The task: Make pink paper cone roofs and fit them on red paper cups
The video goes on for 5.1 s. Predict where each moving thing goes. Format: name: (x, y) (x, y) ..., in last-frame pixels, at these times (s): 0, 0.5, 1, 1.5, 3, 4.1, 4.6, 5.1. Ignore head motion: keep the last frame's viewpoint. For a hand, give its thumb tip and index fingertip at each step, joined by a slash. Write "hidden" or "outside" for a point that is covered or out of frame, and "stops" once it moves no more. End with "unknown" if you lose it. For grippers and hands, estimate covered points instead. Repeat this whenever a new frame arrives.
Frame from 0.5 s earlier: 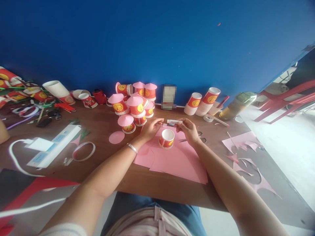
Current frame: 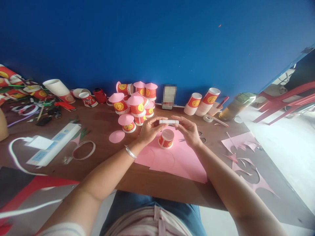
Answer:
white glue tube: (170, 122) (170, 122) (171, 123) (170, 124) (188, 125) (187, 129) (186, 128) (188, 124)
small glue tube cap: (161, 122) (161, 123) (161, 123) (162, 124) (165, 111) stops
right hand: (174, 125)/(172, 119) (176, 124)/(175, 121) (177, 124)/(175, 122) (177, 123)/(175, 125) (187, 122)/(189, 125) (179, 130)/(181, 131) (178, 128)/(180, 130) (179, 124)/(182, 128)

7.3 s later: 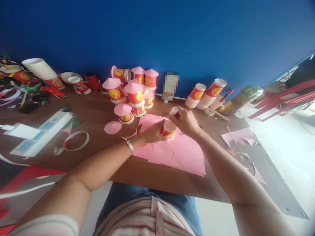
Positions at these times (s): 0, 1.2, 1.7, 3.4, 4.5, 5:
white glue tube: (173, 112) (168, 115) (171, 110) (180, 121) (179, 133) (179, 131)
right hand: (168, 115)/(174, 117) (163, 118)/(169, 119) (164, 114)/(167, 116) (173, 123)/(176, 125) (175, 134)/(176, 134) (172, 132)/(174, 131)

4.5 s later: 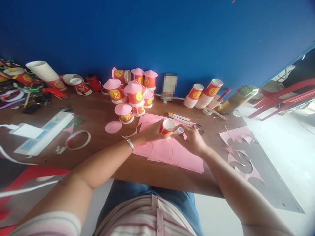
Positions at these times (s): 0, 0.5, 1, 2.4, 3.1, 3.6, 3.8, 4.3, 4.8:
white glue tube: (178, 131) (177, 129) (180, 117) (181, 124) (181, 125) (187, 118) (193, 112) (191, 112) (188, 113)
right hand: (173, 132)/(175, 133) (171, 130)/(172, 130) (187, 118)/(186, 120) (189, 125)/(184, 122) (187, 127)/(186, 124) (192, 122)/(192, 120) (197, 117)/(195, 116) (195, 116)/(194, 116) (193, 117)/(192, 117)

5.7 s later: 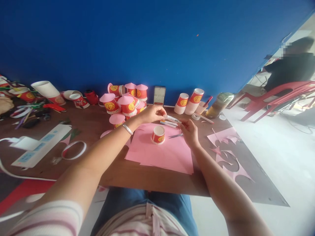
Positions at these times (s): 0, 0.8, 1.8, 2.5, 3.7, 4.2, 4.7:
red paper cup: (158, 135) (158, 135) (158, 135) (158, 135) (154, 129) stops
left hand: (166, 119)/(165, 117) (166, 122)/(164, 118) (148, 129)/(148, 129) (143, 137)/(146, 129) (157, 135)/(156, 126) (154, 132)/(153, 126) (156, 135)/(154, 127)
right hand: (177, 123)/(179, 122) (171, 127)/(170, 124) (180, 122)/(178, 121) (182, 139)/(180, 136) (189, 138)/(182, 135) stops

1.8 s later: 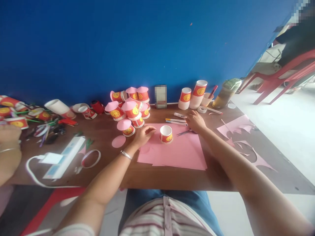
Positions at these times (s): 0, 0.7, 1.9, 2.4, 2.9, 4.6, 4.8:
red paper cup: (166, 134) (166, 134) (161, 131) (159, 129) (160, 131) (163, 139) (163, 139)
pink paper cone roof: (119, 141) (119, 141) (119, 141) (119, 141) (119, 141) (121, 138) (141, 129)
left hand: (156, 130)/(155, 130) (151, 139)/(153, 130) (165, 136)/(162, 126) (162, 133)/(160, 127) (164, 135)/(161, 127) (127, 143)/(123, 133) (147, 136)/(144, 120)
right hand: (186, 119)/(184, 117) (191, 135)/(188, 133) (198, 133)/(190, 131) (199, 131)/(194, 130) (198, 132)/(193, 130) (198, 129)/(194, 129) (186, 129)/(184, 128)

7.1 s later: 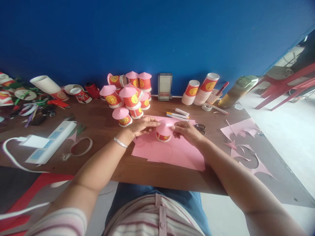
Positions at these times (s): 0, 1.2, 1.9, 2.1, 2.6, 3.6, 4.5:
left hand: (162, 124)/(157, 127) (160, 128)/(156, 129) (160, 127)/(155, 128) (161, 125)/(156, 128) (162, 125)/(155, 127) (159, 118)/(155, 118) (169, 133)/(170, 122)
right hand: (170, 128)/(175, 134) (168, 132)/(174, 135) (168, 132)/(175, 135) (168, 132)/(175, 135) (168, 132)/(175, 135) (174, 121)/(178, 127) (168, 130)/(164, 123)

